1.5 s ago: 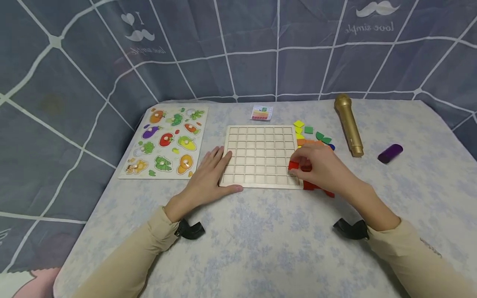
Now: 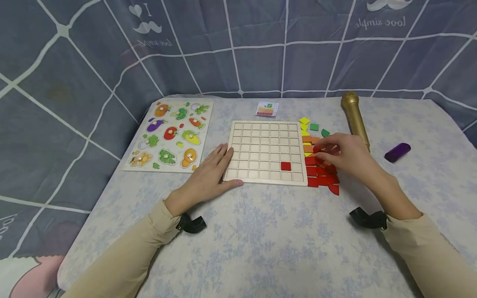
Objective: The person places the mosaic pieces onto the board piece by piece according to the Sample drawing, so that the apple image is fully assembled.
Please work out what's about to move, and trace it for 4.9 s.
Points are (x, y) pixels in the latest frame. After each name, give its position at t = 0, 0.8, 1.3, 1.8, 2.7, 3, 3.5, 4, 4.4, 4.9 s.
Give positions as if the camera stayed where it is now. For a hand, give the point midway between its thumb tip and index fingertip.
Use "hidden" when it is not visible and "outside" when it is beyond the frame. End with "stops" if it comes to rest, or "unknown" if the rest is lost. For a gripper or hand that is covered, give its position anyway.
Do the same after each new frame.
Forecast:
red square tile: hidden (315, 160) (286, 165) (277, 174) stops
red square tile: hidden hidden hidden hidden hidden (317, 160) (317, 157) (310, 155) (288, 161) (275, 165)
right hand: (314, 152) (310, 160) (286, 167) (275, 175) (309, 159) (312, 162) (313, 159) (306, 157) (284, 164) (275, 168)

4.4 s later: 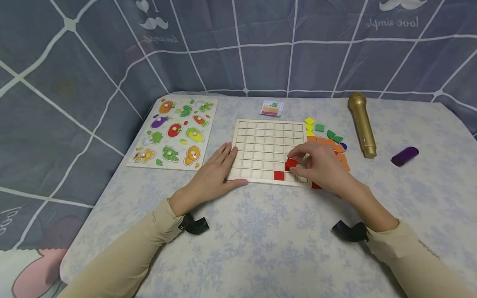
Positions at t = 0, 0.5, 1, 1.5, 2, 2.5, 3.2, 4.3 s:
red square tile: (292, 162) (279, 166) stops
red square tile: hidden (331, 154) (332, 154) (332, 154) (326, 152) (284, 167) (270, 175) (268, 175)
right hand: (288, 165) (279, 168) (312, 148) (327, 155) (321, 152) (280, 169) (267, 177) (290, 157)

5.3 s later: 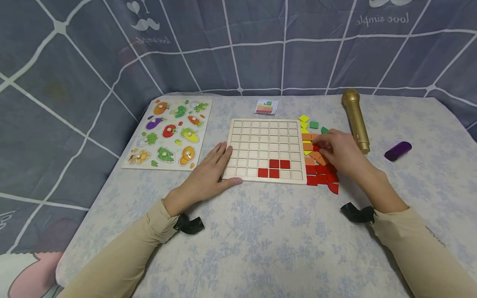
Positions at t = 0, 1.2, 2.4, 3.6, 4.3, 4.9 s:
red quarter-circle tile: (316, 147) (310, 149) (285, 173) stops
orange square tile: hidden hidden hidden (313, 148) (293, 154) (284, 154)
right hand: (315, 148) (307, 151) (286, 170) (308, 149) (291, 156) (286, 160)

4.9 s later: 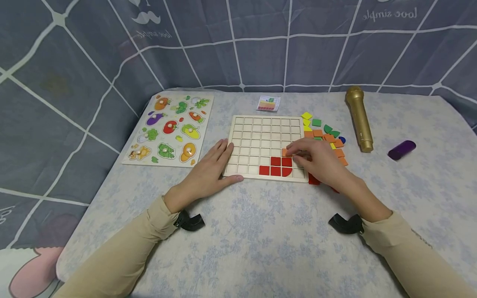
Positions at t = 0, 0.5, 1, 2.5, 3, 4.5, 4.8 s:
right hand: (288, 158) (306, 145) (322, 140) (285, 156) (278, 154) (302, 154) (322, 165)

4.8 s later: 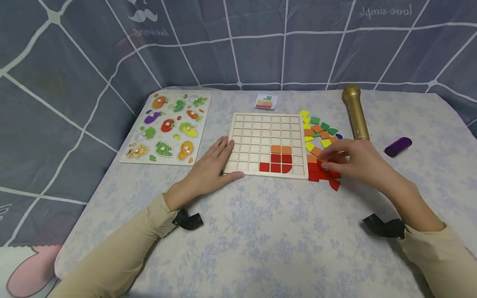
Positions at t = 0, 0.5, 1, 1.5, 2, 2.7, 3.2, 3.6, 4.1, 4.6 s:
orange square tile: hidden (322, 155) (323, 157) (296, 144) (287, 141) stops
red square tile: hidden hidden hidden hidden hidden (323, 164) (323, 163) (300, 158) (270, 157) (265, 157)
right hand: (319, 162) (320, 159) (322, 157) (294, 145) (286, 143) (318, 163) (319, 164) (298, 159) (267, 160) (263, 160)

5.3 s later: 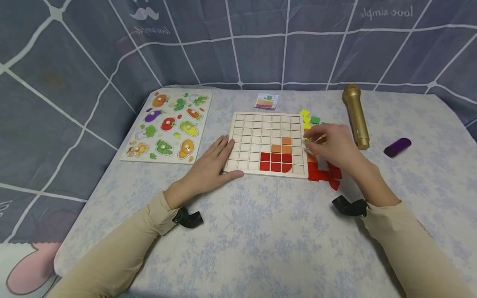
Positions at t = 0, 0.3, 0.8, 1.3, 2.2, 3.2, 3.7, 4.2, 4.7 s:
orange square tile: (315, 150) (315, 150) (316, 148) (286, 148) (278, 141) stops
right hand: (303, 141) (311, 149) (312, 146) (287, 151) (280, 141) (290, 144) (320, 159) (333, 167) (330, 166)

